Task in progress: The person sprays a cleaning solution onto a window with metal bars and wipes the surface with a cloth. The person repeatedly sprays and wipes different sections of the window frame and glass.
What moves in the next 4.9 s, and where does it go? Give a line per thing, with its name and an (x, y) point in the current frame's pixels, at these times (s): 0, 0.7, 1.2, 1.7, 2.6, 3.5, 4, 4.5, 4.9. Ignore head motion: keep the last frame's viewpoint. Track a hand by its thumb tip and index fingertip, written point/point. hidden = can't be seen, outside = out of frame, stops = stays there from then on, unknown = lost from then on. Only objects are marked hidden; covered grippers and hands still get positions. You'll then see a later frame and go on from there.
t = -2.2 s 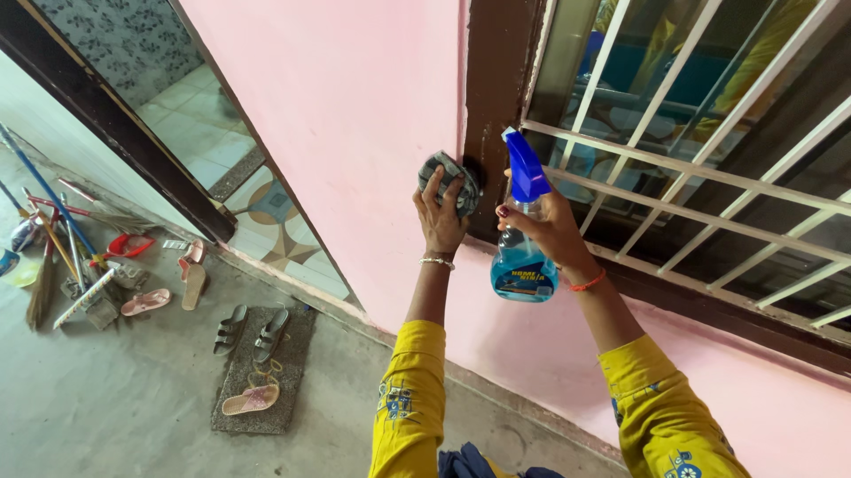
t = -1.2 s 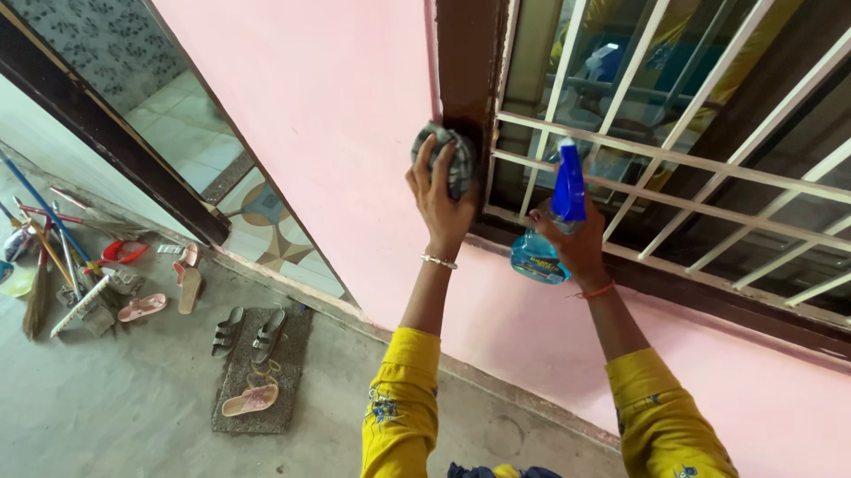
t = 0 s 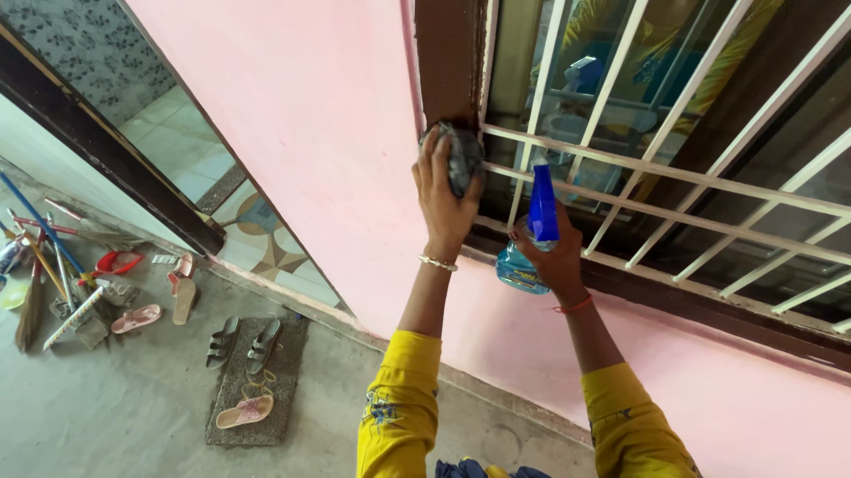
grey checked cloth: (455, 157) (460, 141) (459, 224) (463, 129) (454, 183) (454, 236) (469, 147) (469, 213) (464, 212)
left hand: (472, 175)/(442, 136) (482, 165)/(455, 122) (477, 233)/(451, 209) (482, 163)/(468, 118) (469, 198)/(454, 166) (465, 250)/(451, 226) (483, 187)/(478, 137) (493, 228)/(474, 195) (477, 229)/(472, 200)
right hand: (512, 233)/(531, 195) (512, 237)/(534, 194) (508, 240)/(535, 196) (505, 240)/(531, 200) (501, 244)/(532, 197) (503, 241)/(531, 195) (509, 242)/(535, 196) (504, 247)/(536, 198) (501, 251)/(530, 203)

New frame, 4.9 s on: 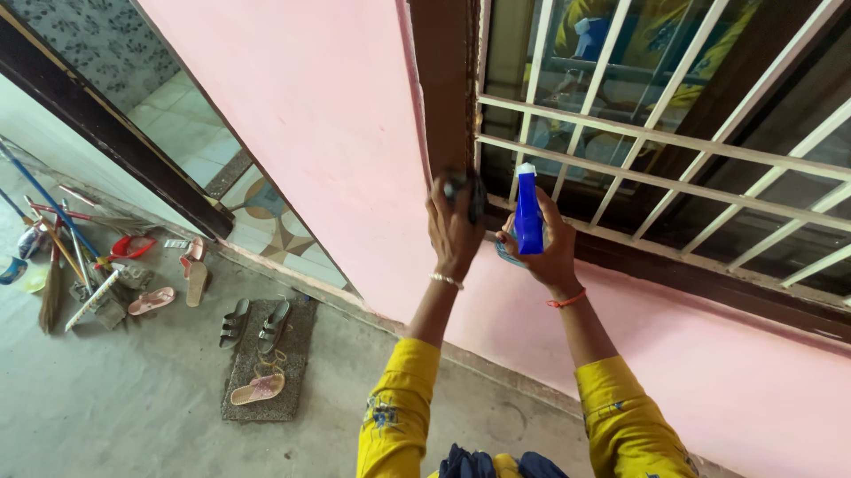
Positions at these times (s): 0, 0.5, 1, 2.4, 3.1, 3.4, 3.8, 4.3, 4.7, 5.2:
grey checked cloth: (463, 195) (463, 171) (462, 216) (457, 190) (454, 192) (451, 220) (461, 138) (456, 201) (461, 171) (457, 174)
left hand: (476, 212)/(470, 183) (475, 194)/(470, 149) (476, 233)/(467, 205) (468, 209)/(466, 174) (458, 208)/(449, 180) (455, 236)/(445, 206) (468, 175)/(456, 130) (464, 215)/(453, 190) (474, 185)/(450, 160) (474, 188)/(450, 163)
right hand: (498, 233)/(527, 184) (500, 231)/(531, 181) (498, 229)/(530, 180) (504, 223)/(531, 179) (508, 218)/(532, 178) (498, 228)/(526, 180) (500, 233)/(531, 185) stops

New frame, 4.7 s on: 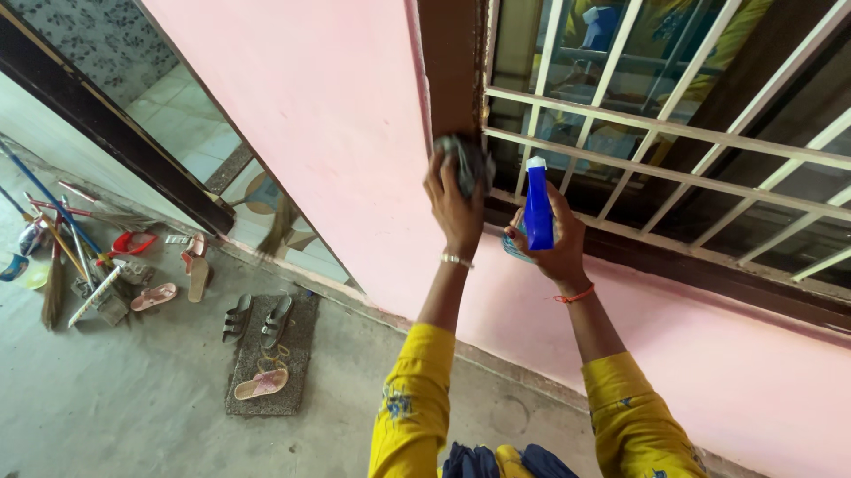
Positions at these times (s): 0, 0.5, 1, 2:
grey checked cloth: (465, 163) (461, 167) (463, 203) (461, 205)
left hand: (479, 178)/(454, 153) (478, 181)/(453, 156) (474, 208)/(449, 191) (476, 212)/(450, 191)

